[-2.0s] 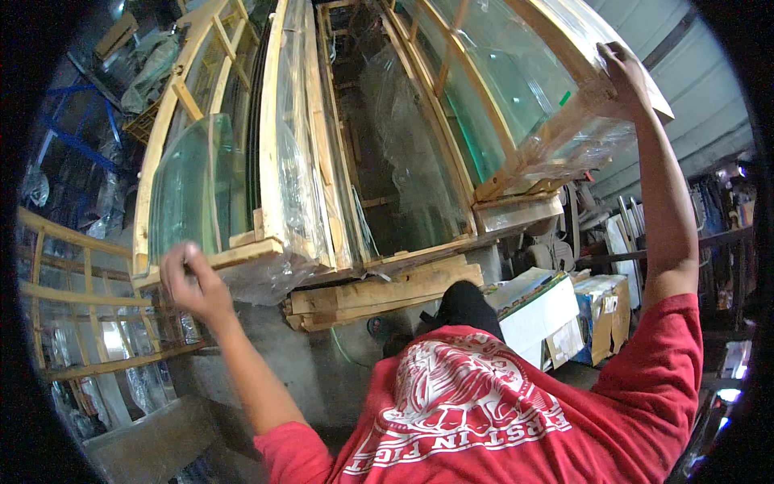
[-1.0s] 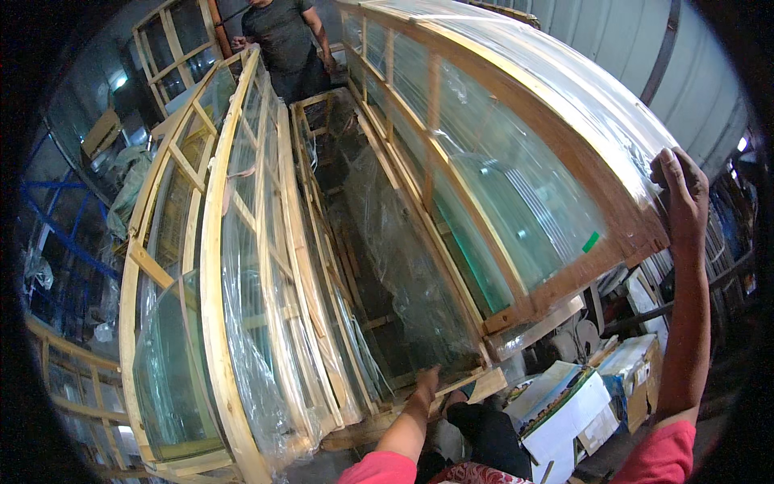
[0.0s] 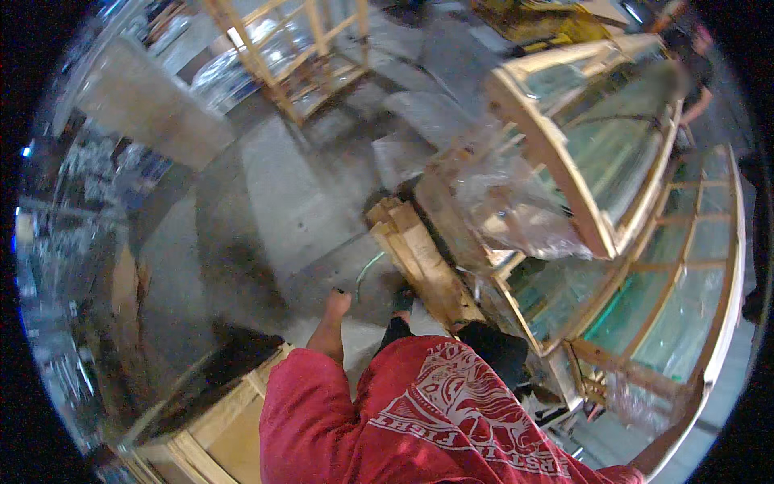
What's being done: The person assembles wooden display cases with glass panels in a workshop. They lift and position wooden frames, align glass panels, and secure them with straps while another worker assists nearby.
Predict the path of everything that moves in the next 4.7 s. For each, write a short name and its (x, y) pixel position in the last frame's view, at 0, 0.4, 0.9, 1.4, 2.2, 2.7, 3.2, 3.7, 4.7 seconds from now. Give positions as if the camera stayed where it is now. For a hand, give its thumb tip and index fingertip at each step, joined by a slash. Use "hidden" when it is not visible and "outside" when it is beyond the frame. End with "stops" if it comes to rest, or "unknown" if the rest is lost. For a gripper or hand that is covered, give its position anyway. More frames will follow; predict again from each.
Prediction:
left hand: (347, 294)/(342, 294) (362, 336)/(359, 338) (383, 276)/(376, 275) (392, 256)/(388, 256) (388, 285)/(382, 279) (417, 287)/(411, 283) (408, 289)/(401, 284) (411, 297)/(405, 292) (396, 90)/(374, 64)

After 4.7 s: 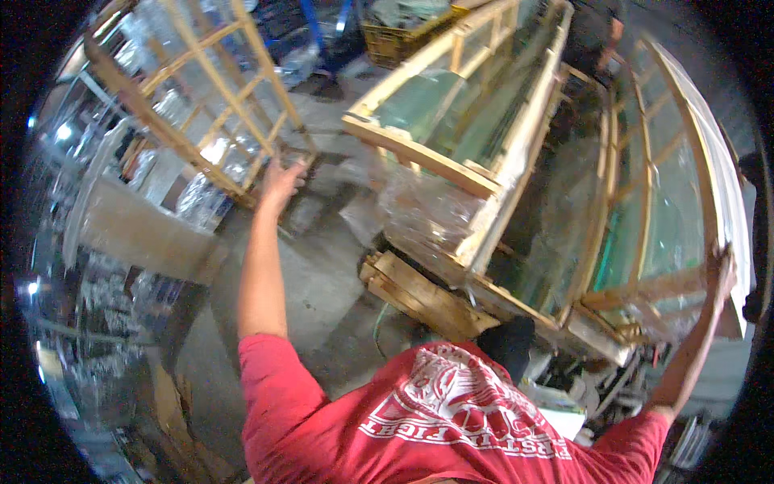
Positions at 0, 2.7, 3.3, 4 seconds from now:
left hand: (303, 161)/(287, 149) (302, 272)/(303, 267) (341, 133)/(352, 119) (394, 114)/(396, 96)
right hand: (716, 246)/(728, 244) (351, 374)/(352, 377) (454, 139)/(483, 138) (464, 139)/(497, 160)

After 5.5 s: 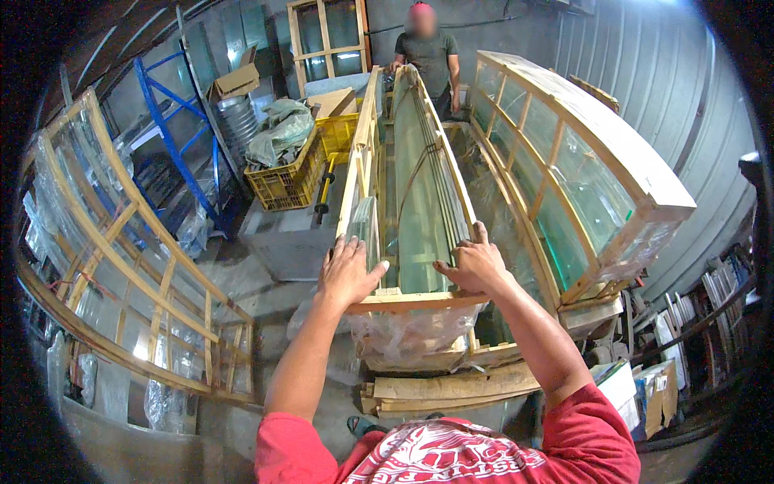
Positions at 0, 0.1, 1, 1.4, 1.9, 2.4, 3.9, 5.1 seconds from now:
bundle of wooden planks: (453, 387) (453, 387) (453, 387) (453, 387) (453, 387) (453, 387) (436, 404) (405, 434)
right hand: (439, 265)/(464, 262) (438, 265)/(464, 261) (431, 268)/(449, 262) (432, 268)/(450, 264) (499, 260)/(500, 255) outside (413, 410)/(409, 412) (377, 448)/(368, 436)

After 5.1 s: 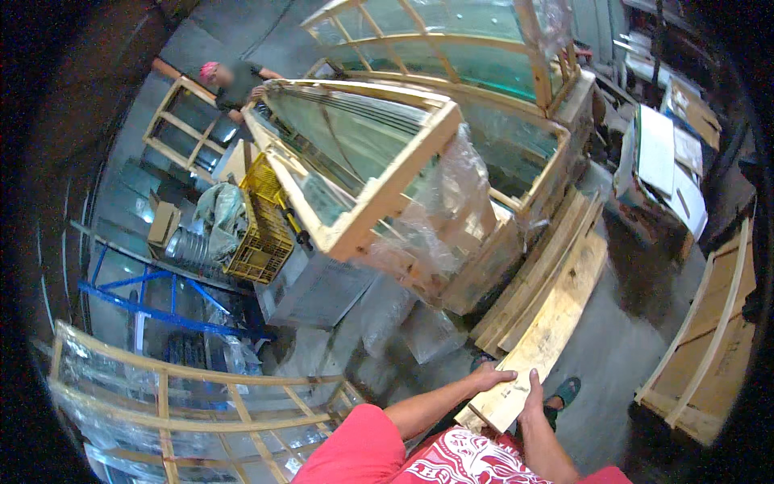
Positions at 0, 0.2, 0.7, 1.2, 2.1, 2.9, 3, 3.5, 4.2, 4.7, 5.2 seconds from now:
bundle of wooden planks: (544, 333) (549, 356) (601, 376) (597, 374) (623, 380) (670, 356) (666, 355) (702, 334) (707, 264) (705, 271) (705, 276)
left hand: (516, 375)/(506, 377) (522, 378)/(507, 379) (581, 384)/(588, 383) (597, 375)/(593, 386) (636, 371)/(633, 381) (688, 350)/(697, 326) (684, 318)/(679, 328) (711, 324)/(714, 313) (704, 273)/(705, 226) (709, 290)/(701, 254) (705, 296)/(698, 253)
right hand: (535, 371)/(517, 369) (541, 379)/(521, 373) (603, 384)/(584, 378) (613, 372)/(593, 369) (639, 382)/(624, 381) (681, 367)/(657, 370) (676, 364)/(660, 360) (683, 360)/(692, 349) (714, 279)/(702, 273) (698, 301)/(696, 285) (700, 304)/(698, 285)

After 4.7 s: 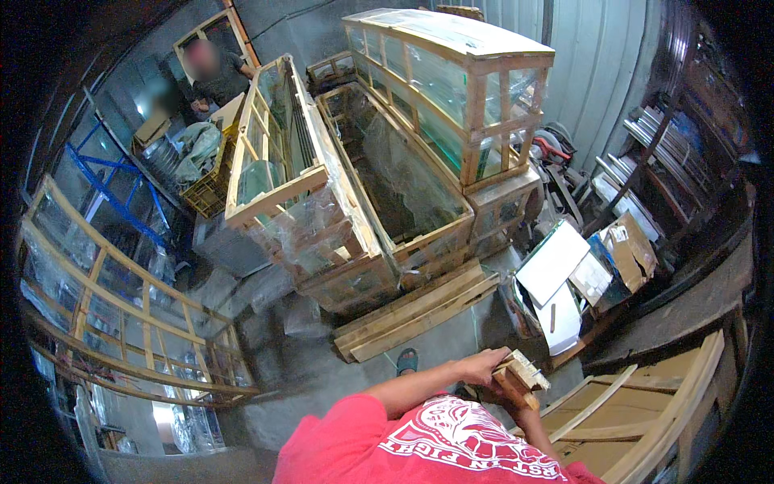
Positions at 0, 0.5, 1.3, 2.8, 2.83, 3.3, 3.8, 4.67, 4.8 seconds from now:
bundle of wooden planks: (518, 379) (516, 383) (502, 380) (478, 372) (480, 372) (473, 370) (451, 356) (466, 350) (470, 350)
left hand: (501, 393)/(511, 361) (497, 396)/(512, 359) (486, 390)/(497, 362) (458, 352)/(478, 358) (458, 351)/(478, 357) (451, 355)/(470, 359) (317, 382)/(290, 380) (384, 452)/(366, 456) (415, 470)/(402, 475)
right hand: (504, 400)/(506, 385) (501, 402)/(504, 386) (514, 397)/(519, 377) (503, 412)/(507, 379) (496, 415)/(502, 381) (467, 385)/(471, 360) (468, 379)/(463, 366) (480, 376)/(477, 358) (483, 376)/(481, 358)

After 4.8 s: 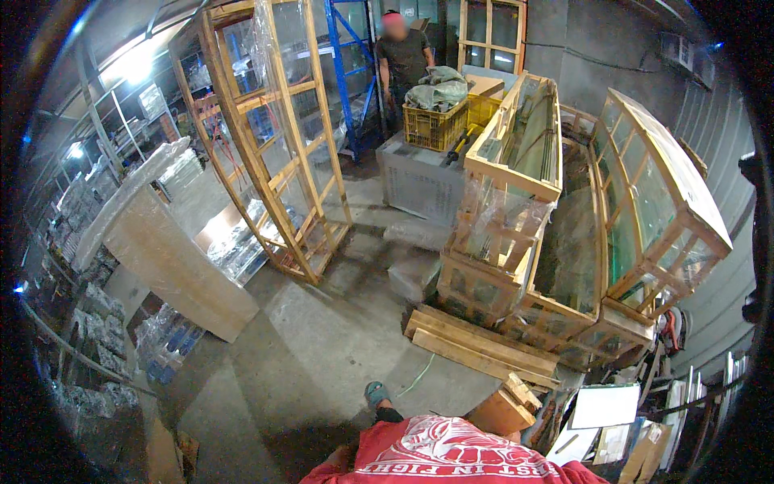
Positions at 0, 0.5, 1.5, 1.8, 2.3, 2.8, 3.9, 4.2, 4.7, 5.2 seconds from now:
bundle of wooden planks: (505, 408) (497, 405) (535, 421) (527, 421) (517, 444) (526, 427) outside outside outside outside
small dark hand tool: hidden hidden hidden hidden hidden hidden (473, 381) (499, 380) (515, 410) (500, 402)
left hand: (361, 446)/(346, 439) (369, 402)/(361, 400) (376, 400)/(365, 392) (370, 398)/(361, 386) (345, 373)/(341, 366) (343, 357)/(347, 349) (469, 392)/(469, 386) (496, 391)/(496, 384) (513, 420)/(513, 413) (499, 413)/(498, 405)
right hand: (493, 434)/(504, 421) (486, 433)/(495, 418) (523, 435)/(532, 429) (530, 435)/(527, 432) (532, 457)/(530, 449) (511, 449)/(510, 442) outside outside outside outside

